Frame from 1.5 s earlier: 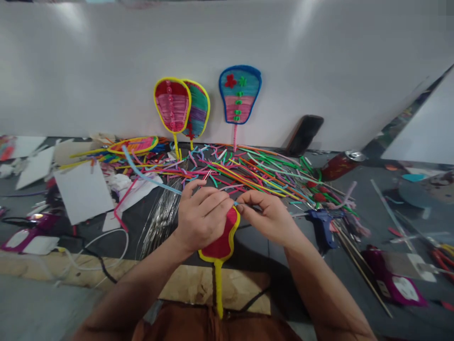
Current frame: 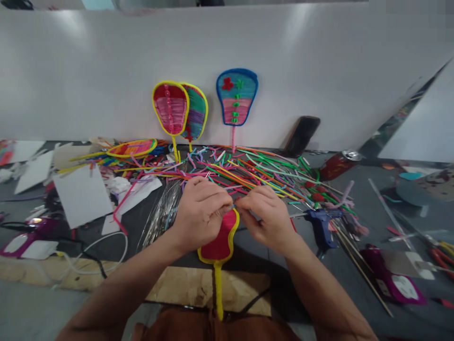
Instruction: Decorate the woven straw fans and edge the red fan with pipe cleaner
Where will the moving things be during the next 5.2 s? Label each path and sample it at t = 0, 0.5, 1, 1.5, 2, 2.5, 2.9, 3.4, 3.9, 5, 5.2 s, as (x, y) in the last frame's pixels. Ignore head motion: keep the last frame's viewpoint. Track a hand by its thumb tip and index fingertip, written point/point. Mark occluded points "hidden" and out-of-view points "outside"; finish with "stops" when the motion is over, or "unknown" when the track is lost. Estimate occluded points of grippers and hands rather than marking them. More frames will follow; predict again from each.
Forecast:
long light blue pipe cleaner: (234, 204) (234, 198) (237, 204) (237, 209) (238, 201) (234, 205) (234, 200) (235, 211) (239, 212) stops
left hand: (227, 201)/(231, 207) (228, 198)/(228, 200) (224, 204)/(234, 205) (237, 209)/(234, 215) (227, 203)/(235, 202) (232, 206)/(229, 213) (237, 208)/(229, 209) (236, 213)/(232, 219) (237, 215)/(236, 218) stops
right hand: (241, 208)/(235, 214) (240, 203)/(233, 196) (241, 206)/(241, 216) (239, 212)/(236, 216) (241, 201)/(243, 214) (238, 212)/(234, 218) (242, 204)/(235, 204) (245, 214)/(235, 216) (244, 218)/(238, 219) stops

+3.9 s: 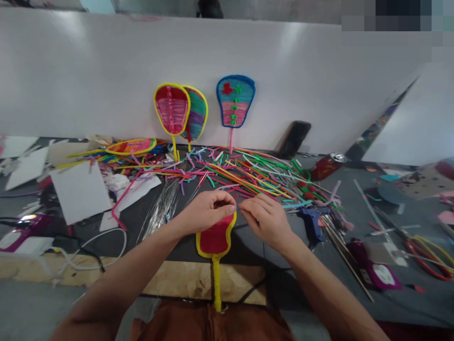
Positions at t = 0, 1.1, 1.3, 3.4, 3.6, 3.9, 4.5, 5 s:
long light blue pipe cleaner: (238, 206) (239, 208) (239, 208) (233, 210) (231, 220) (232, 229) (224, 240) (224, 234)
right hand: (242, 210)/(237, 212) (240, 210)/(239, 213) (241, 210)/(239, 211) (240, 218)/(230, 212) (241, 224)/(232, 221) (249, 233)/(241, 232) (229, 243)/(225, 243) (228, 238)/(221, 238)

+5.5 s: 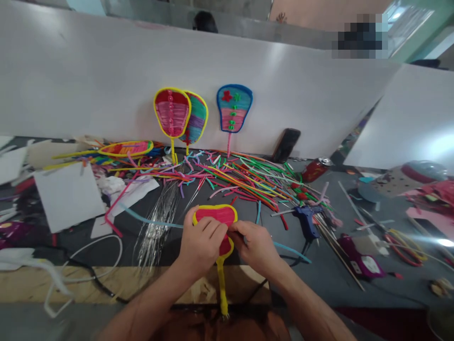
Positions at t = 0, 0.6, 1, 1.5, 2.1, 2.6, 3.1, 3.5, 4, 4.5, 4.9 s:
red woven fan with yellow rim and handle: (223, 235) (223, 235) (223, 235) (223, 235) (223, 235) (223, 235) (223, 235) (216, 238) (221, 240) (228, 244) (229, 244)
long light blue pipe cleaner: (229, 229) (226, 233) (224, 235) (221, 240) (218, 236) (215, 228) (212, 206) (213, 206) (219, 204) (226, 208) (226, 208)
left hand: (221, 230)/(226, 230) (219, 233)/(221, 233) (216, 234)/(220, 236) (213, 243)/(213, 244) (208, 237)/(211, 237) (204, 229)/(209, 228) (190, 212)/(191, 217) (192, 211)/(193, 217) (195, 208)/(200, 210) (200, 211)/(204, 213) (200, 212)/(204, 212)
right hand: (231, 233)/(226, 235) (226, 234)/(228, 245) (227, 236)/(220, 239) (217, 244)/(225, 251) (218, 238)/(217, 242) (222, 230)/(218, 233) (232, 205)/(227, 205) (231, 205)/(226, 207) (240, 204)/(238, 208) (251, 209)/(248, 212) (252, 210)/(245, 210)

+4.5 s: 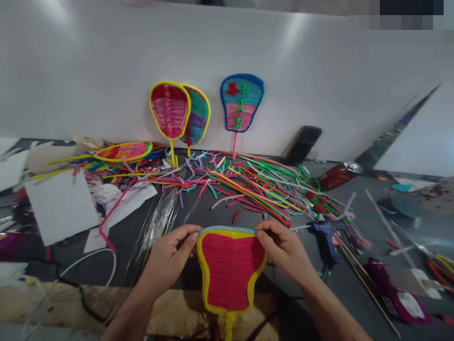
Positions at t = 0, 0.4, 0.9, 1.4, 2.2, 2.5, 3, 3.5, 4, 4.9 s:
red woven fan with yellow rim and handle: (229, 276) (230, 277) (230, 280) (232, 282) (231, 284) (232, 285) (231, 287) (230, 289) (230, 288) (234, 285)
long light blue pipe cleaner: (228, 228) (228, 229) (239, 234) (243, 234) (240, 234) (240, 236) (237, 235) (237, 238) (239, 238) (247, 237)
left hand: (198, 234)/(203, 233) (197, 234)/(203, 231) (231, 238)/(235, 231) (233, 233)/(238, 236) (232, 233)/(238, 237) (231, 235)/(238, 237) (221, 235)/(234, 235) (220, 242)/(235, 243) (226, 243)/(235, 247) (228, 242)/(236, 247)
right hand: (259, 232)/(255, 235) (260, 235)/(252, 233) (257, 240)/(248, 237) (259, 238)/(251, 240) (246, 236)/(238, 235) (246, 236)/(239, 238) (251, 238)/(239, 238) (251, 246)/(237, 246) (254, 248)/(243, 238) (267, 249)/(259, 235)

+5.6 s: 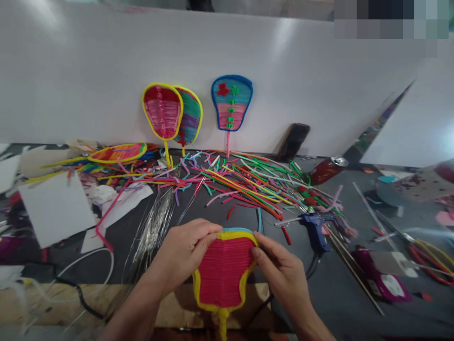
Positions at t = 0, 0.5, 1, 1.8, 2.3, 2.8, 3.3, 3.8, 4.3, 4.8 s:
red woven fan with yellow rim and handle: (223, 275) (225, 273) (229, 274) (231, 264) (228, 243) (221, 222) (217, 214) (214, 215) (212, 220) (214, 225)
long light blue pipe cleaner: (234, 229) (230, 229) (230, 227) (233, 221) (229, 203) (222, 186) (217, 178) (214, 180) (211, 184) (213, 190)
left hand: (212, 233)/(224, 233) (200, 234)/(209, 226) (195, 246)/(198, 232) unknown
right hand: (254, 249)/(250, 234) (259, 250)/(255, 235) (263, 251)/(260, 236) (265, 253)/(266, 232) (256, 240)/(260, 222) (239, 237)/(237, 225) (236, 238)/(234, 229) (230, 240)/(229, 240) (224, 248)/(229, 247) (223, 254)/(226, 248)

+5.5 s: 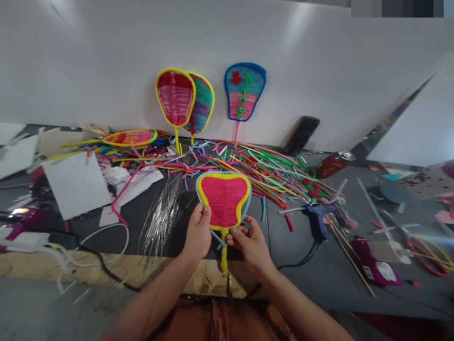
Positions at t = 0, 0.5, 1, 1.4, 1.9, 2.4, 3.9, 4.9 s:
red woven fan with yellow rim and handle: (223, 204) (224, 209) (222, 210) (225, 211) (226, 213) (228, 210) (224, 212) (225, 212)
long light blue pipe cleaner: (223, 172) (224, 179) (221, 183) (225, 185) stops
left hand: (212, 205)/(214, 202) (215, 209)/(215, 208) (215, 209)/(215, 207) (217, 210)/(218, 209) (217, 211)/(218, 211) (220, 214)/(217, 217) (216, 239)/(222, 237) (215, 237)/(224, 236)
right hand: (232, 228)/(239, 219) (232, 236)/(233, 238) (234, 236)/(228, 235) (232, 237)/(222, 233) (231, 249)/(223, 248) (230, 247)/(224, 247) (235, 241)/(227, 237) (246, 220)/(240, 212)

